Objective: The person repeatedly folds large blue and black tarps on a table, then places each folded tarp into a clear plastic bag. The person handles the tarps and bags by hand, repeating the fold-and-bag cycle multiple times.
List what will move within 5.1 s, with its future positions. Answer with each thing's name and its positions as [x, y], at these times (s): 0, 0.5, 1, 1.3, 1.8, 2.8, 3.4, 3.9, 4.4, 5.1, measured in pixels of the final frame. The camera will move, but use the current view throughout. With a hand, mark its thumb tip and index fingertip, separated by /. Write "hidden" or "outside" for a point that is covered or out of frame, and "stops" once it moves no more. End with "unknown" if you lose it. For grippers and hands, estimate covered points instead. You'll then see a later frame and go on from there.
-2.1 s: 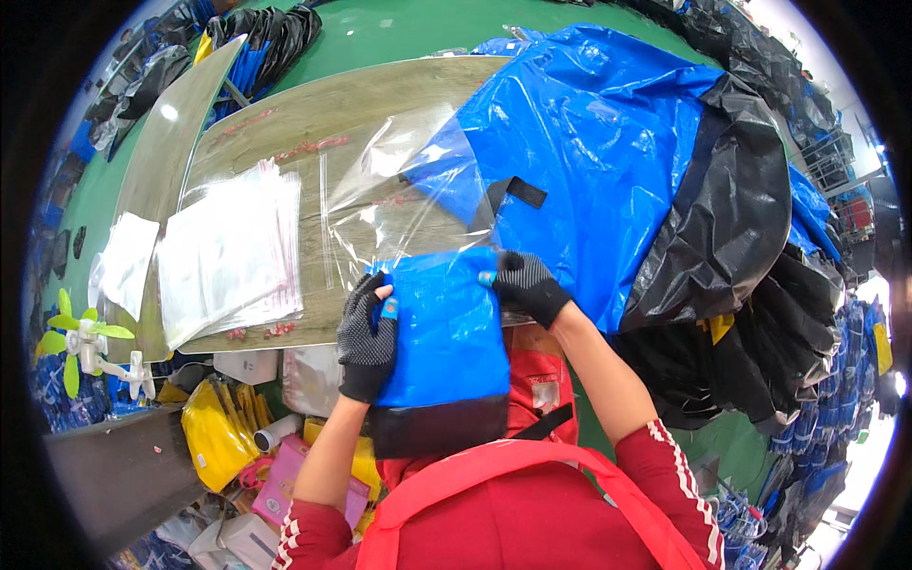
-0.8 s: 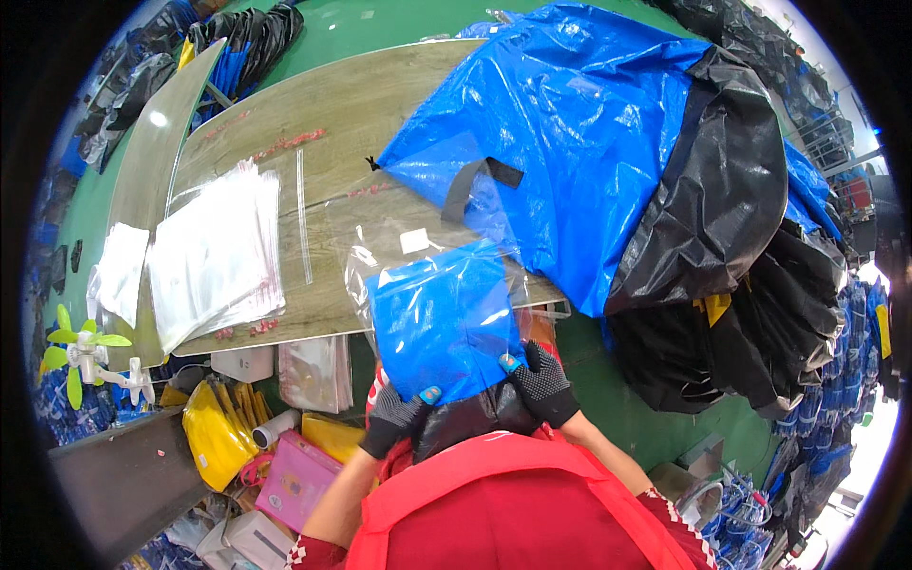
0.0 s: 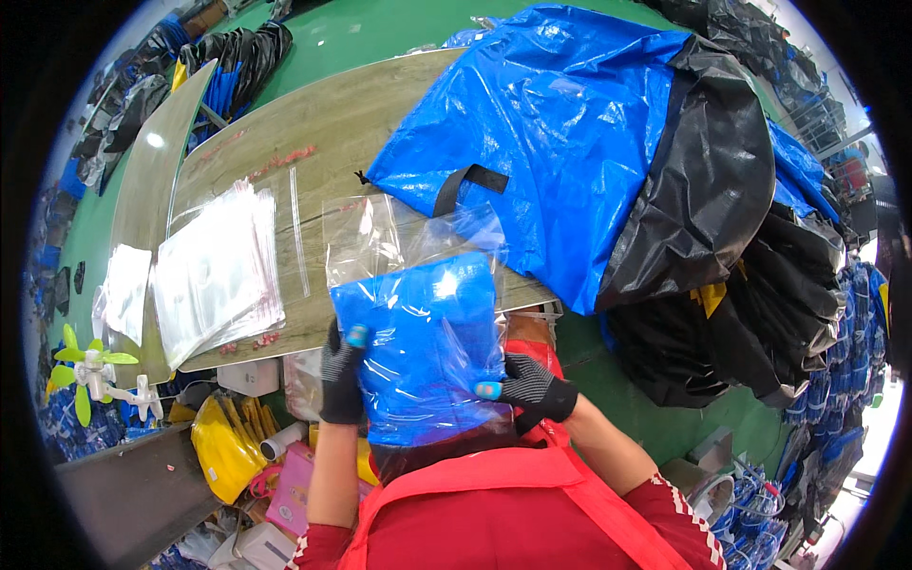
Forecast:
blue and black tarp: [425, 356] [440, 355] [444, 364] [483, 404] [420, 325] [430, 319] [427, 311] [430, 317] [469, 300] [450, 360]
clear plastic bag: [420, 313] [433, 333] [442, 354] [490, 426] [425, 382] [430, 369] [429, 355] [430, 353] [474, 363] [446, 379]
left hand: [380, 355]/[387, 329] [393, 359]/[396, 339] [399, 416]/[403, 370] [409, 383]/[414, 345] [383, 304]/[324, 252] [370, 316]/[370, 303] [363, 283]/[371, 291] [378, 290]/[372, 290] [391, 262]/[380, 215] [456, 357]/[417, 291]
right hand: [483, 360]/[472, 334] [478, 363]/[472, 332] [492, 388]/[486, 360] [524, 255]/[482, 263] [473, 350]/[466, 271] [488, 333]/[475, 289] [484, 298]/[478, 280] [496, 303]/[495, 298] [486, 196]/[462, 198] [425, 335]/[440, 290]

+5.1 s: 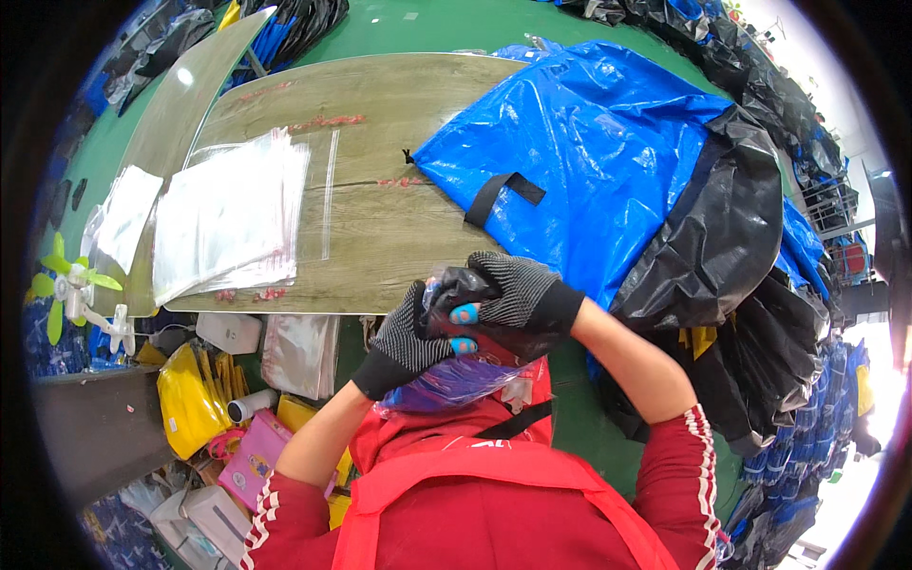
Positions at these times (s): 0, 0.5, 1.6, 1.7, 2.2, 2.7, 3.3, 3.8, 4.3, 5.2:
blue and black tarp: [463, 349] [457, 323] [518, 373] [515, 369] [478, 312] [449, 317] [449, 300] [445, 320] stops
clear plastic bag: [456, 368] [453, 351] [503, 377] [499, 374] [468, 328] [444, 339] [446, 299] [450, 305] [449, 300] [450, 295]
left hand: [469, 348]/[442, 277] [406, 289]/[406, 256] [483, 376]/[469, 298] [472, 370]/[461, 297] [451, 269]/[428, 220] [391, 261]/[390, 255] [424, 202]/[420, 186] [389, 276]/[389, 233] [400, 235]/[402, 227] [389, 205]/[402, 182]
right hand: [450, 319]/[465, 281] [491, 281]/[523, 214] [557, 280]/[513, 194] [541, 281]/[516, 199] [521, 280]/[519, 225] [517, 293]/[525, 287] [497, 192]/[499, 187] [466, 211]/[445, 208] [500, 229]/[499, 229] [435, 159]/[439, 157]

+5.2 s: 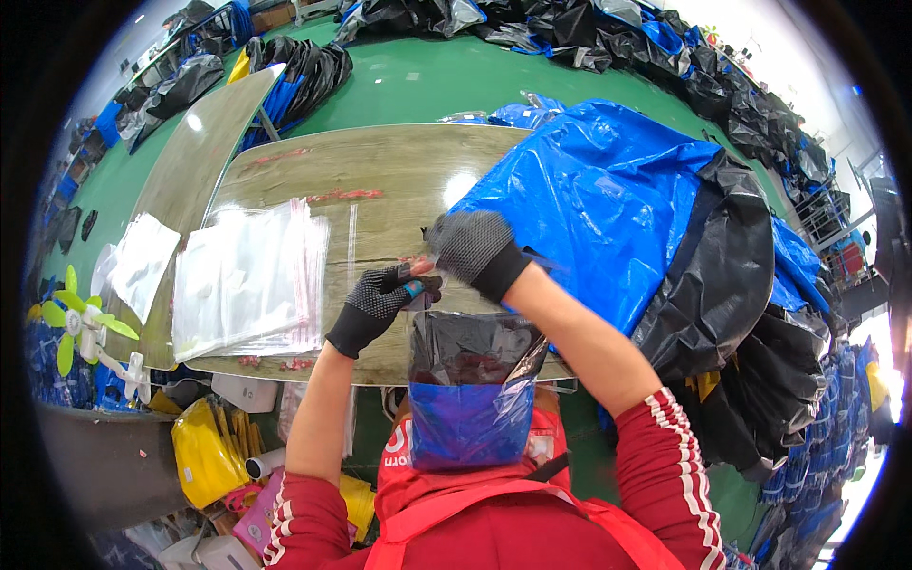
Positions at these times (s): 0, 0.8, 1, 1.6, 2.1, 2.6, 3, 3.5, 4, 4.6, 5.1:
blue and black tarp: [473, 388] [463, 385] [466, 381] [468, 389] [440, 361] [518, 112] stops
clear plastic bag: [473, 368] [462, 366] [465, 367] [466, 384] [437, 356] [518, 112] stops
blue and black tarp: [620, 228] [620, 228] [620, 228] [620, 228] [620, 228] [544, 290] [455, 285] [453, 302] [463, 293] [461, 290] [475, 281]
thin clear adhesive liner strip: [435, 266] [634, 163] [561, 291] stops
left hand: [414, 285]/[424, 262] [378, 266]/[394, 264] [369, 267]/[389, 267] [343, 358]/[374, 349] [402, 313]/[404, 289] [433, 160]/[428, 184] [278, 223]/[268, 208] [468, 335]/[475, 295] [570, 309]/[576, 267] [320, 149]/[306, 141] [331, 129]/[309, 119]
right hand: [453, 240]/[457, 237] [632, 161]/[633, 159] [570, 241]/[563, 231] [563, 348]/[555, 329] [543, 327]/[559, 293] [488, 461]/[473, 447] [597, 304]/[611, 276] [585, 278]/[610, 279] [567, 253]/[576, 245] [591, 237]/[594, 219] [592, 239]/[592, 218]

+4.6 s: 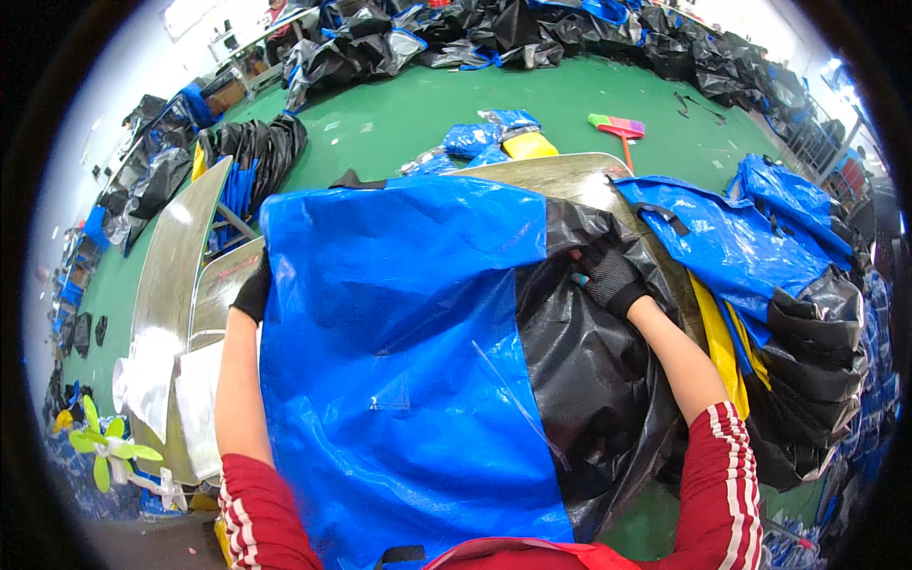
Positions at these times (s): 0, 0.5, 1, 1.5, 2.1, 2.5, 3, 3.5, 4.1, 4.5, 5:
blue and black tarp: [449, 363] [458, 356] [456, 370] [470, 409] [488, 414] [497, 405] [488, 376] [475, 386] [488, 376] [495, 397] [489, 388]
left hand: [264, 259]/[253, 250] [260, 245]/[240, 236] [526, 353]/[540, 310] [194, 308]/[190, 294] [415, 362]/[404, 326] [543, 376]/[546, 332] [450, 442]/[476, 414] [298, 471]/[303, 478] [549, 390]/[571, 367] [547, 439]/[564, 415] [311, 408]/[338, 398]
right hand: [575, 275]/[574, 251] [575, 279]/[571, 253] [546, 220]/[559, 197] [572, 376]/[551, 360] [590, 363]/[588, 320] [640, 513]/[639, 501] [600, 336]/[604, 328] [603, 339]/[611, 329] [600, 377]/[613, 352] [599, 402]/[594, 384] [582, 331]/[596, 321]

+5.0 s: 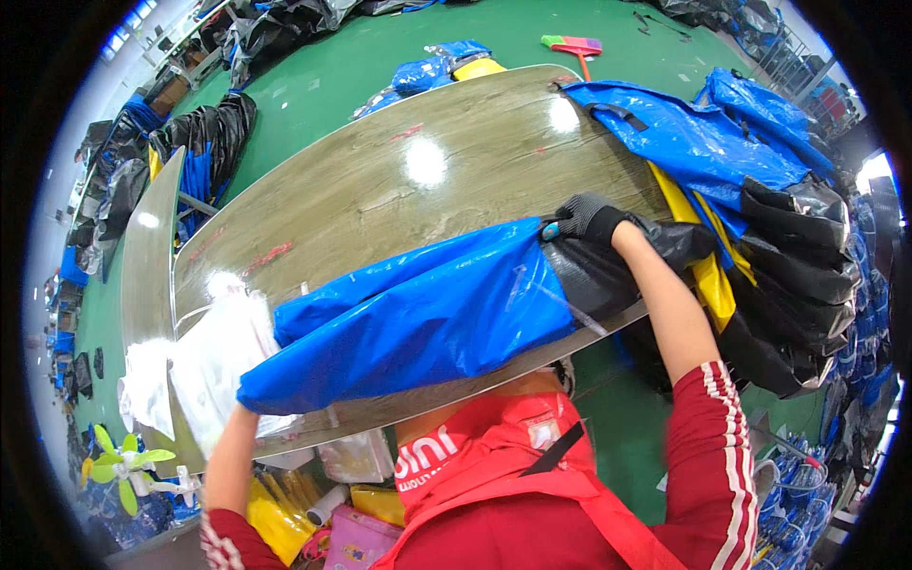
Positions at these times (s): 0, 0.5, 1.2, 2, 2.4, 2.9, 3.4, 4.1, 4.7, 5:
blue and black tarp: [463, 306] [459, 308] [471, 301] [487, 284] [432, 333] [404, 319] [409, 315] [421, 311] [455, 307] [460, 309]
left hand: [291, 356]/[317, 342] [294, 358]/[274, 359] [510, 324]/[476, 255] [583, 305]/[565, 239] [580, 347]/[582, 299] [461, 323]/[456, 282] [290, 334]/[254, 328] [295, 309]/[308, 274] [525, 281]/[511, 239] [510, 266]/[495, 227]
right hand: [546, 235]/[561, 225] [545, 237]/[570, 234] [536, 243]/[542, 226] [653, 282]/[677, 266] [535, 327]/[536, 288] [483, 291]/[503, 235] [392, 328]/[391, 279] [437, 373]/[427, 349] [439, 373]/[428, 352] [495, 373]/[493, 355]

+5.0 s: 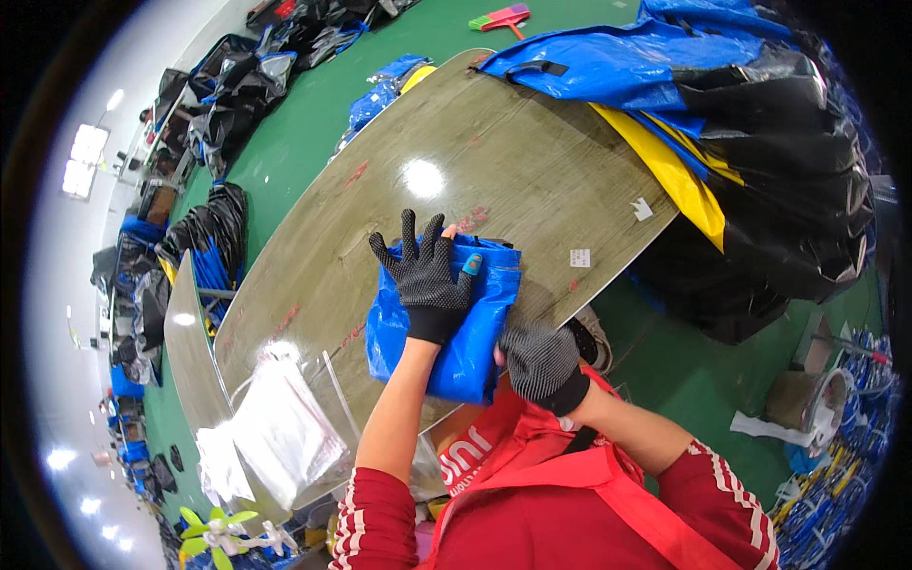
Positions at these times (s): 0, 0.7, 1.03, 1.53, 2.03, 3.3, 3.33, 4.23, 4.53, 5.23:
blue and black tarp: [445, 316] [449, 289] [449, 330] [491, 352] [528, 297] [459, 423] [459, 424] [470, 419] [467, 432] [505, 411]
clear plastic bag: hidden hidden hidden [273, 442] [341, 368] [343, 370] [344, 370] [410, 299] [402, 335] [413, 325]
left hand: [477, 261]/[450, 230] [410, 343]/[404, 315] [442, 348]/[393, 325] [341, 373]/[315, 361] [429, 350]/[408, 337] [405, 407]/[395, 400] [405, 407]/[393, 397] [397, 390]/[391, 384] [417, 419]/[410, 414] [460, 420]/[458, 402]
right hand: [494, 366]/[487, 350] [505, 287]/[505, 267] [493, 339]/[485, 301] [522, 334]/[514, 306] [579, 283]/[566, 252] [448, 325]/[451, 329] [448, 327]/[450, 331] [505, 360]/[521, 344] [492, 417]/[492, 364] [515, 346]/[514, 318]

